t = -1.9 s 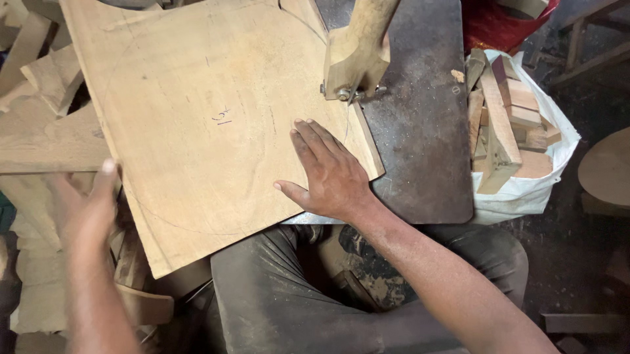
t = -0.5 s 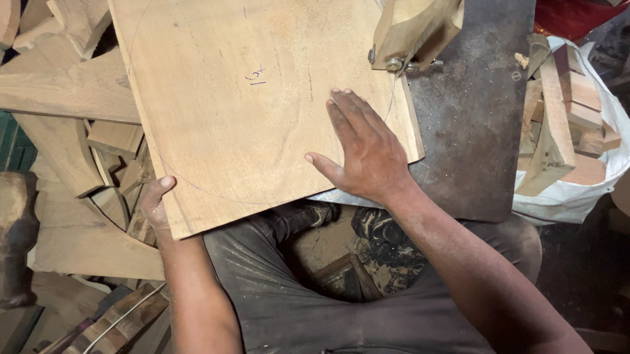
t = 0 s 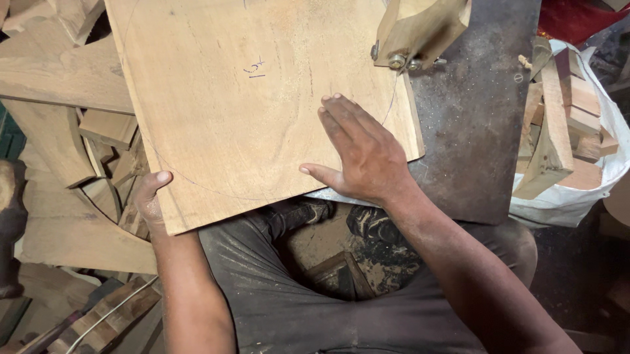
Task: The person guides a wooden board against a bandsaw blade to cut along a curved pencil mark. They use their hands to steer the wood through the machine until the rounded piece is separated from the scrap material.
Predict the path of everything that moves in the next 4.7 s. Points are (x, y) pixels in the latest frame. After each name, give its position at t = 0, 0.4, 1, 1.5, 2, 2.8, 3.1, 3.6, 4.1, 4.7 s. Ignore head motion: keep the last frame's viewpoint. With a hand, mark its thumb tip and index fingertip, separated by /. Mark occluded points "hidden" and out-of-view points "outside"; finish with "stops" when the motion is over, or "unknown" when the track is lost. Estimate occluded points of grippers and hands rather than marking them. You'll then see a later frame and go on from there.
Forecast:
large pencil-marked wooden board: (257, 71) (259, 71) (258, 70) (257, 65) (266, 64) (267, 61) (267, 58) (266, 54) (262, 57) (262, 60)
left hand: (167, 173)/(174, 132) (169, 174)/(175, 133) (171, 173)/(174, 130) (171, 171)/(177, 130) (181, 166)/(185, 126) (179, 168)/(187, 127) (178, 168)/(185, 128) (184, 164)/(188, 125) (182, 166)/(187, 132) (185, 167)/(190, 132)
right hand: (304, 167)/(327, 109) (305, 168)/(326, 110) (307, 166)/(326, 108) (309, 162)/(326, 108) (316, 158)/(332, 105) (317, 156)/(332, 104) (322, 150)/(334, 101) (327, 142)/(338, 95) (325, 142)/(335, 99) (324, 143)/(333, 101)

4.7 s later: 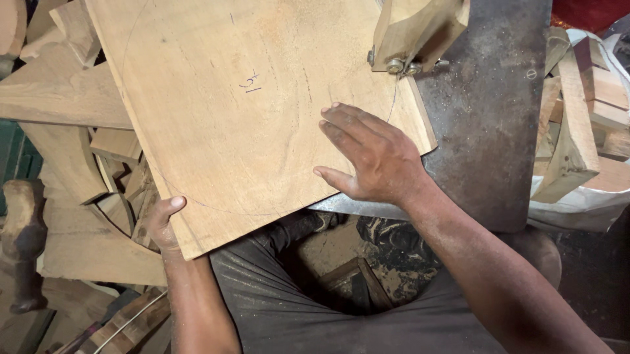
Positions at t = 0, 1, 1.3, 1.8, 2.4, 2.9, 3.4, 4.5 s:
large pencil-marked wooden board: (252, 86) (244, 102) (249, 95) (246, 90) (240, 90) (245, 92) (244, 86) (242, 85)
left hand: (180, 196)/(187, 159) (173, 216)/(182, 177) (178, 209)/(187, 172) (178, 203)/(185, 169) (177, 204)/(183, 174) (190, 205)/(169, 186) (361, 12)/outside (366, 4)/outside
right hand: (319, 167)/(326, 124) (321, 159)/(315, 128) (320, 155)/(321, 120) (310, 156)/(320, 119) (303, 159)/(317, 112) (312, 160)/(326, 113) (317, 155)/(326, 118) (345, 220)/(346, 203)

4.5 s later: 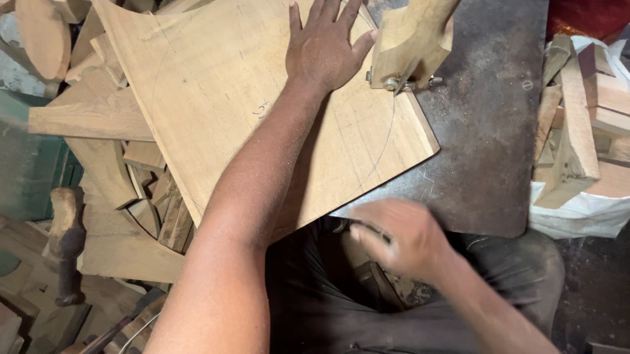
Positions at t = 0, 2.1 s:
left hand: (373, 34)/outside (373, 34)/(355, 12)
right hand: (356, 233)/(356, 217) (326, 177)/(334, 134)

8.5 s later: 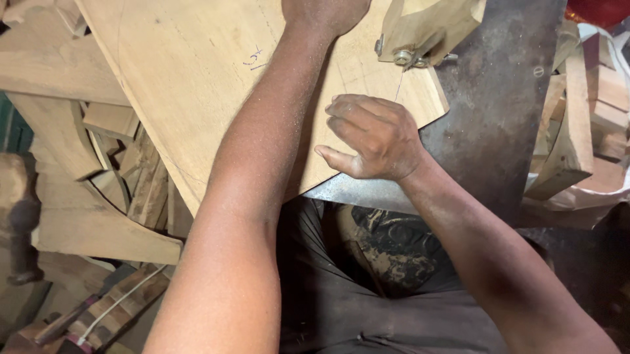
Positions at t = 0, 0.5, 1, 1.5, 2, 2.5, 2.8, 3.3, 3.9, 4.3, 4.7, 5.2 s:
large pencil-marked wooden board: (255, 60) (250, 53) (246, 77) (248, 77) (251, 73) (245, 78) (251, 79) (240, 80) (249, 73) (250, 67) (255, 74) (256, 74)
right hand: (321, 143)/(333, 124) (312, 146)/(323, 115) (310, 159)/(319, 132) (312, 135)/(306, 108) (306, 138)/(318, 109) (310, 140)/(318, 105) (307, 146)/(315, 103) (305, 152)/(308, 111) (305, 131)/(304, 101) (297, 133)/(313, 102) (293, 135)/(318, 89) (299, 133)/(318, 92)

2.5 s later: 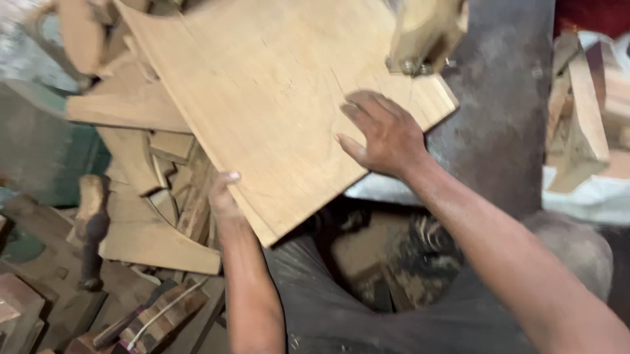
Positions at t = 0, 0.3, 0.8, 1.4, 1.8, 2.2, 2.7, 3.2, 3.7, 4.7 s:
left hand: (236, 176)/(241, 142) (232, 171)/(240, 144) (187, 93)/(201, 93) (203, 83)/(191, 112) stops
right hand: (340, 135)/(346, 105) (338, 139)/(344, 103) (336, 144)/(338, 109) (336, 128)/(335, 102) (329, 132)/(342, 105) stops

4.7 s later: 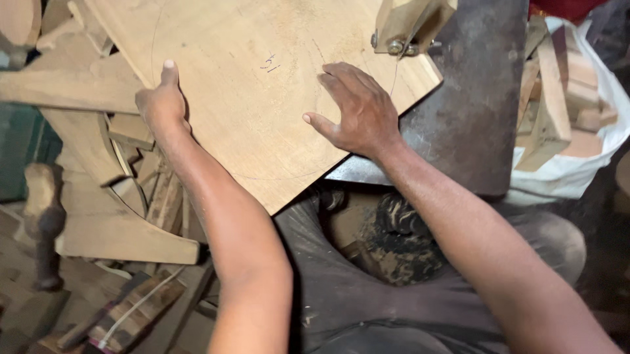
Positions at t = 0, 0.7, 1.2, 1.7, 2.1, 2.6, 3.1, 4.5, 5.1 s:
right hand: (309, 116)/(324, 77) (312, 114)/(326, 76) (314, 115)/(327, 78) (314, 114)/(326, 76) (315, 112)/(326, 76) (314, 111)/(325, 75) (429, 136)/(430, 130) outside/(439, 7) outside/(440, 14)

